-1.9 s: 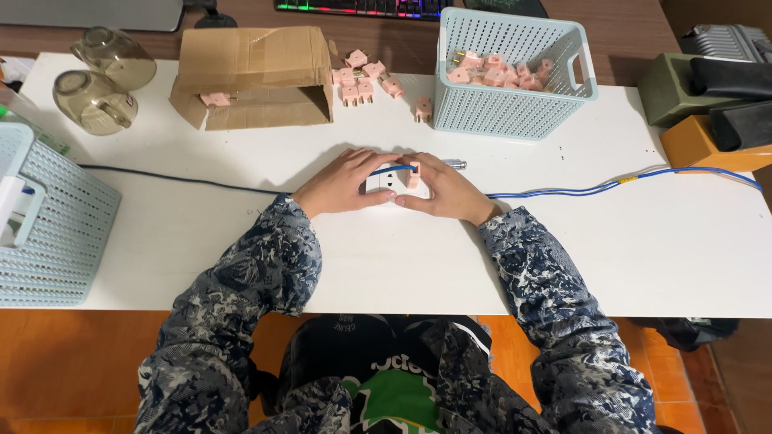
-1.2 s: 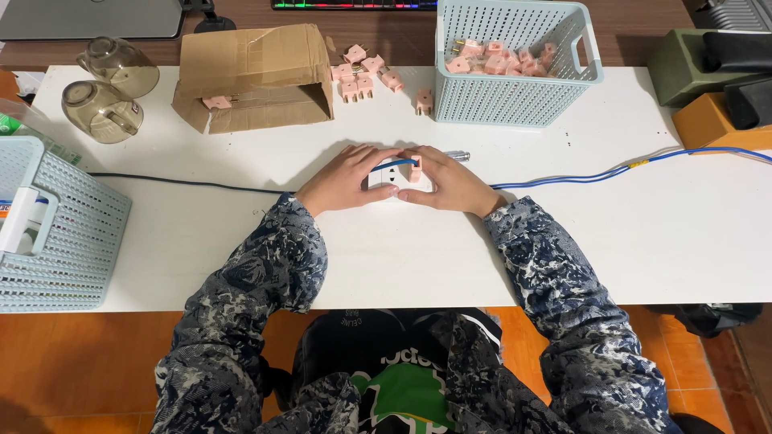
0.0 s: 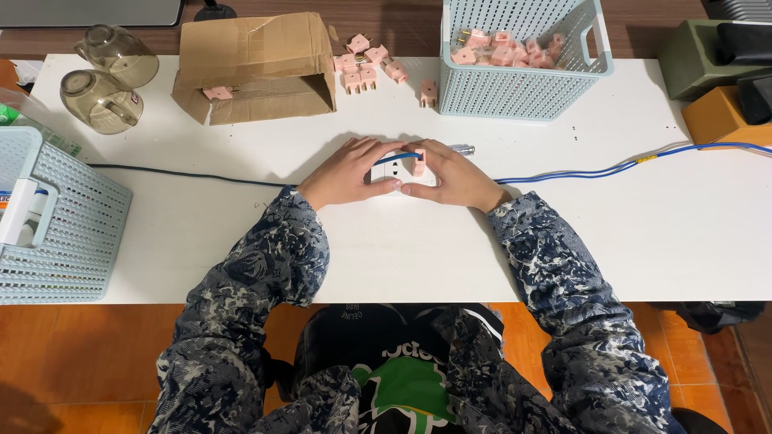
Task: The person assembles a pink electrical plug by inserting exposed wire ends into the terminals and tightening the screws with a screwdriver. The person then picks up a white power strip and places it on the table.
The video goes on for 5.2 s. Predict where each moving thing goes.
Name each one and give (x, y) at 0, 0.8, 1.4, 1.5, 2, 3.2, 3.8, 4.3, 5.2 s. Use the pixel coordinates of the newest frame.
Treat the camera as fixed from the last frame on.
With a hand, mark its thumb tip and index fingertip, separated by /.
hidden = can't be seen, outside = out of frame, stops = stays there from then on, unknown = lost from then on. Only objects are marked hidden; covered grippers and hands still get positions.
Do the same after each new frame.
white power strip: (399, 170) (399, 170) (399, 172) (399, 172) (403, 172) (419, 170) hidden hidden (405, 140)
pink plug with blue cable: (419, 163) (419, 163) (419, 163) (419, 163) (421, 158) hidden hidden (389, 173) (405, 167)
clear-handled tester screwdriver: (463, 149) (463, 149) (463, 149) (463, 149) hidden hidden hidden hidden (444, 183)
right hand: (399, 191)/(400, 150) (401, 192)/(403, 151) (401, 194)/(403, 153) (401, 193)/(403, 154) (411, 166)/(414, 156) (454, 156)/(455, 148) unknown

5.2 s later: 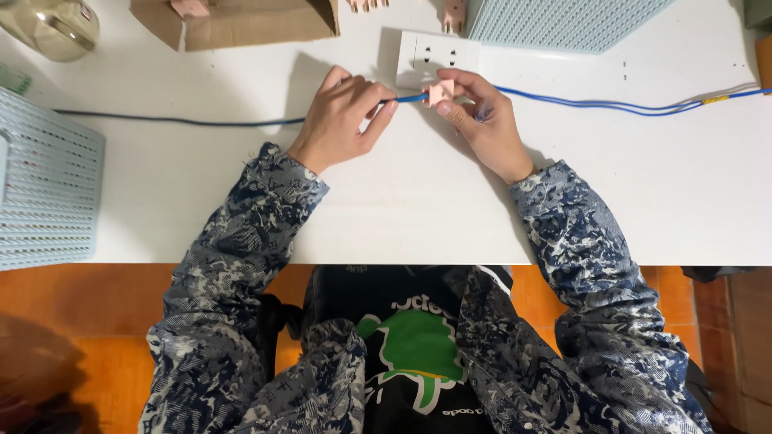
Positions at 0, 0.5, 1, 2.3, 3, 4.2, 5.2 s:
pink plug with blue cable: (439, 93) (432, 97) (418, 108) (416, 115) stops
clear-handled tester screwdriver: (481, 115) (465, 118) (449, 128) (443, 134) (443, 131) stops
left hand: (394, 104)/(389, 101) (390, 109)/(383, 108) (404, 123)/(404, 105) (404, 131)/(404, 100) (411, 126)/(408, 107) (411, 133)/(421, 106) (413, 132)/(425, 104)
right hand: (440, 106)/(439, 73) (425, 112)/(436, 80) (416, 126)/(421, 92) (416, 135)/(414, 103) (416, 134)/(415, 103) (416, 131)/(420, 109) (419, 136)/(426, 94)

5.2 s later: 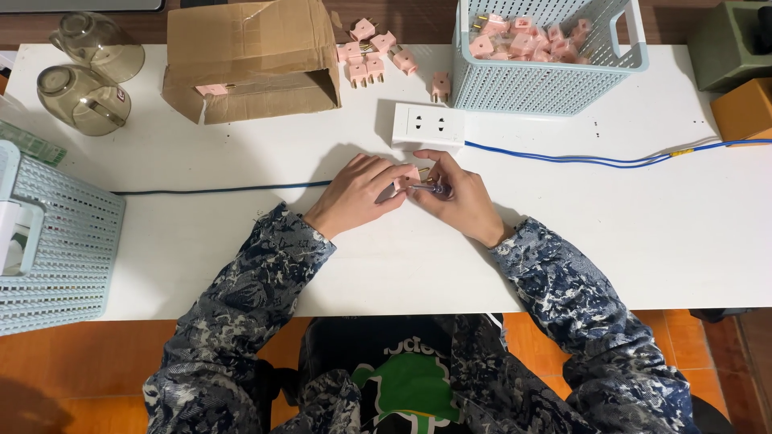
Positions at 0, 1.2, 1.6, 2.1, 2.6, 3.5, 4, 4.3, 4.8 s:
clear-handled tester screwdriver: (432, 187) (441, 185) (445, 178) (448, 152) (433, 142) (468, 146) (471, 145) (467, 142) (434, 174)
left hand: (408, 190)/(418, 166) (409, 189)/(410, 175) (408, 190)/(405, 179) (406, 187)/(415, 164) (396, 183)/(407, 157) (398, 193)/(406, 167) (395, 193)/(405, 189) (410, 199)/(412, 185) (415, 201)/(412, 175)
right hand: (413, 193)/(418, 156) (423, 183)/(423, 160) (426, 177)/(427, 157) (454, 166)/(434, 155) (450, 151)/(445, 124) (458, 146)/(460, 130) (467, 142)/(473, 134) (468, 149)/(477, 119) (432, 180)/(436, 152)

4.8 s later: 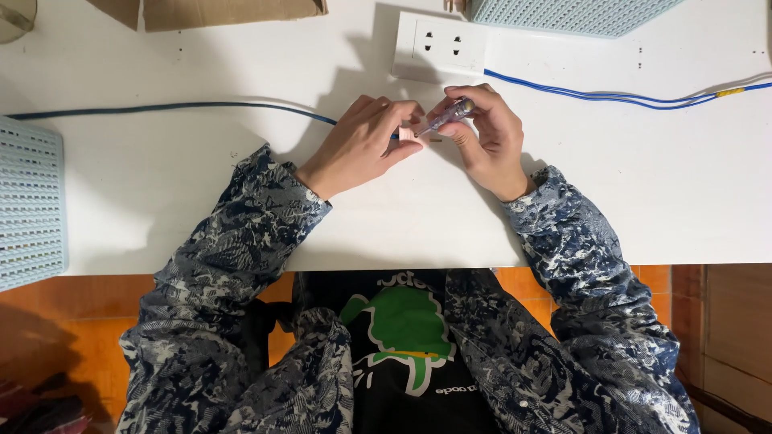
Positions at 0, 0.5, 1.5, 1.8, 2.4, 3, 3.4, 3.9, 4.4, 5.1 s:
pink plug with blue cable: (411, 134) (414, 134) (409, 144) stops
clear-handled tester screwdriver: (448, 117) (450, 116) (427, 128) (423, 135) (425, 133) (421, 127) (419, 137) (423, 135) (423, 139) (429, 134)
left hand: (419, 146)/(418, 114) (423, 147)/(421, 116) (415, 157)/(398, 142) (412, 162)/(396, 150) (411, 158)/(392, 145) (404, 162)/(391, 144) (414, 163)/(396, 138) stops
right hand: (444, 125)/(453, 88) (450, 122)/(453, 85) (421, 127)/(420, 115) (426, 131)/(425, 121) (425, 132)/(415, 118) (423, 125)/(413, 103) (417, 132)/(409, 112) (427, 131)/(415, 109) stops

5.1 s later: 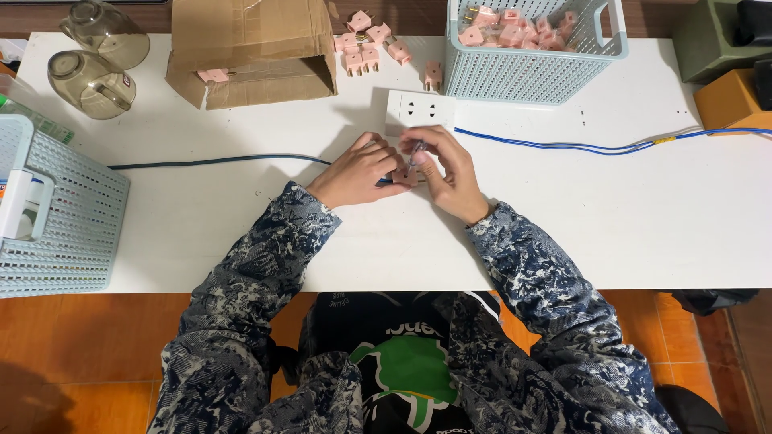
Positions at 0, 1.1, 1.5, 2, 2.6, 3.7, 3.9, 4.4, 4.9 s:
pink plug with blue cable: (405, 176) (404, 177) (399, 177) (404, 176) (406, 177) (376, 143) stops
clear-handled tester screwdriver: (416, 152) (412, 152) (410, 156) (413, 152) (435, 129) (442, 186) (435, 190) (463, 144) (453, 129)
left hand: (409, 189)/(396, 172) (411, 190)/(396, 171) (413, 191)/(397, 172) (410, 189)/(396, 171) (410, 187)/(401, 171) (363, 127)/(376, 118) (357, 124)/(369, 114) stops
right hand: (415, 153)/(405, 132) (414, 154)/(401, 133) (407, 160)/(399, 137) (411, 157)/(404, 135) (437, 128)/(430, 103) (428, 181)/(410, 183) (421, 188)/(400, 187) (433, 146)/(451, 110) (434, 121)/(437, 97)

